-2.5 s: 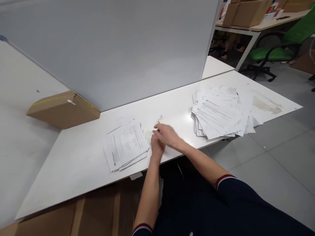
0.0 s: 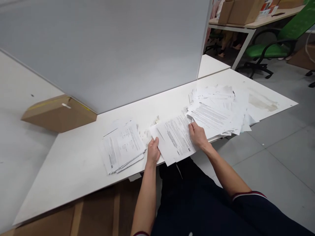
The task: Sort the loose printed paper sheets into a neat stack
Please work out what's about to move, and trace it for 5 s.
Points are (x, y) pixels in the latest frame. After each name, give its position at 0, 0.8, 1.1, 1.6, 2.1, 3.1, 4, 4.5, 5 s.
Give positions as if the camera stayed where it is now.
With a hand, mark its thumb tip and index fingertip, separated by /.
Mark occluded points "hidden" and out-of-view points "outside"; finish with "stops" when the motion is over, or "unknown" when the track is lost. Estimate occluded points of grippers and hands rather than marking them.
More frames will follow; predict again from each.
set of printed paper sheets: (173, 138) (166, 132) (165, 133) (163, 133) (164, 139) (181, 144) (183, 142) (128, 140) (126, 139)
left hand: (158, 137)/(160, 134) (154, 138)/(153, 131) (157, 141)/(155, 135) (155, 141)/(148, 133) (160, 144)/(158, 138) (157, 138)/(160, 129) (157, 138)/(158, 129) (166, 141)/(163, 135) (164, 142)/(162, 135)
right hand: (190, 124)/(189, 127) (182, 130)/(180, 130) (178, 133)/(176, 130) (182, 129)/(177, 130) (182, 136)/(177, 136) (188, 141)/(186, 141) (192, 139)/(191, 139) (140, 134)/(141, 136) (147, 135)/(148, 134)

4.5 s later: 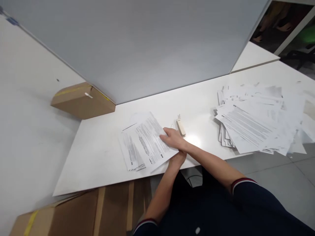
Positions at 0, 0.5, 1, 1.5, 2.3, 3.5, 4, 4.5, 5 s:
set of printed paper sheets: (245, 127) (245, 127) (245, 127) (229, 116) (191, 138) (191, 137) (192, 134) (192, 140) (191, 139)
left hand: (187, 145)/(183, 137) (186, 147)/(184, 138) (189, 161)/(187, 147) (192, 148)/(185, 137) (181, 137)/(182, 136) (176, 136)/(180, 135) (180, 141)/(181, 140) (182, 145)/(182, 141) (181, 143)/(180, 144)
right hand: (162, 136)/(163, 138) (170, 138)/(169, 136) (240, 132)/(244, 123) (239, 128)/(231, 129) (222, 128)/(220, 132) (212, 125)/(210, 131) (212, 130)/(205, 127) (208, 137)/(203, 136) (206, 139)/(201, 138)

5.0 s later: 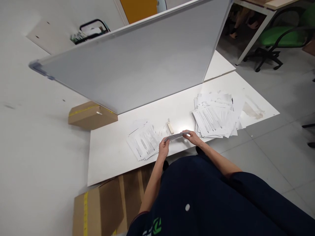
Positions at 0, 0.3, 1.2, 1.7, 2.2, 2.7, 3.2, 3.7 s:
set of printed paper sheets: (176, 136) (178, 137) (176, 138) (187, 143) (185, 141) (185, 141) (185, 128) (148, 141)
left hand: (170, 140)/(169, 140) (169, 137)/(170, 136) (167, 142)/(168, 139) (167, 138)/(168, 132) (168, 136)/(171, 130) (169, 137)/(172, 130) (168, 140)/(170, 133) (174, 153)/(178, 150)
right hand: (183, 135)/(181, 135) (185, 133)/(184, 134) (185, 136)/(184, 136) (192, 141)/(191, 141) (190, 139)/(189, 139) (189, 139)/(189, 138) (192, 128)/(191, 129) (154, 136)/(156, 134)

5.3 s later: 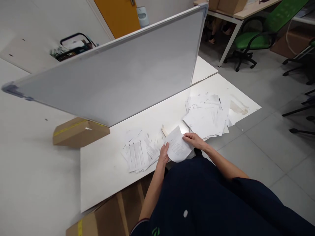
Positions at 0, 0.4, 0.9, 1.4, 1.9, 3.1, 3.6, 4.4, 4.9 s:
set of printed paper sheets: (178, 144) (174, 141) (170, 142) (178, 135) (170, 137) (170, 143) (169, 141) (171, 145) (182, 145)
left hand: (169, 143)/(170, 140) (166, 142)/(165, 140) (165, 142)/(165, 141) (165, 138)/(168, 137) (164, 143)/(166, 146) (164, 146)/(164, 143) (163, 145)/(164, 145) (164, 149)/(166, 147) (161, 145)/(161, 142)
right hand: (184, 137)/(183, 141) (191, 128)/(193, 126) (195, 125)/(195, 126) (190, 124)/(191, 127) (180, 134)/(177, 128) (178, 138)/(176, 139) (177, 139)/(175, 138) (182, 142)/(180, 143) (189, 143)/(189, 144)

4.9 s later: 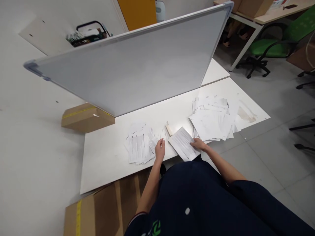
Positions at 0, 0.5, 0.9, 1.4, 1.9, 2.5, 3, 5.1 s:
set of printed paper sheets: (184, 144) (185, 142) (184, 143) (181, 127) (146, 143) stops
set of printed paper sheets: (204, 124) (204, 124) (204, 124) (204, 124) (204, 124) (204, 124) (199, 124) (171, 135)
left hand: (164, 142)/(164, 139) (168, 141)/(169, 134) (168, 143)/(170, 134) (169, 146)/(170, 141) (175, 154)/(176, 153) (179, 152)/(182, 149) (177, 152)/(180, 150) (166, 138)/(167, 136)
right hand: (191, 143)/(191, 144) (190, 143)/(190, 143) (190, 143)/(190, 144) (188, 131)/(187, 131) (154, 142)/(154, 141) (196, 129)/(202, 125) (202, 127)/(201, 128) (203, 122)/(201, 126)

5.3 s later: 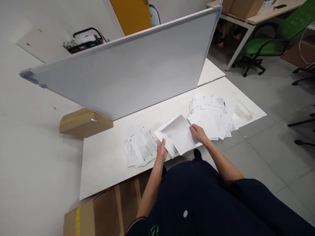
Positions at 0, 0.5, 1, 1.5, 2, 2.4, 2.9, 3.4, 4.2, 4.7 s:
set of printed paper sheets: (176, 136) (172, 137) (172, 141) (170, 140) (171, 143) (170, 144) (184, 144) (184, 144) (184, 143) (166, 143)
left hand: (164, 139)/(167, 137) (165, 140)/(168, 142) (168, 144)/(169, 141) (165, 143)/(166, 143) (167, 146)/(162, 138) (166, 147)/(169, 143) (166, 144)/(167, 142) (169, 143)/(168, 134) (169, 142)/(166, 135) (161, 145)/(162, 145)
right hand: (192, 126)/(192, 131) (182, 134)/(181, 129) (179, 139)/(177, 137) (180, 139)/(178, 139) (182, 138)/(181, 139) (181, 140)/(179, 140) (190, 141)/(191, 142) (189, 143)/(189, 143) (189, 142)/(189, 142) (175, 142)/(174, 143)

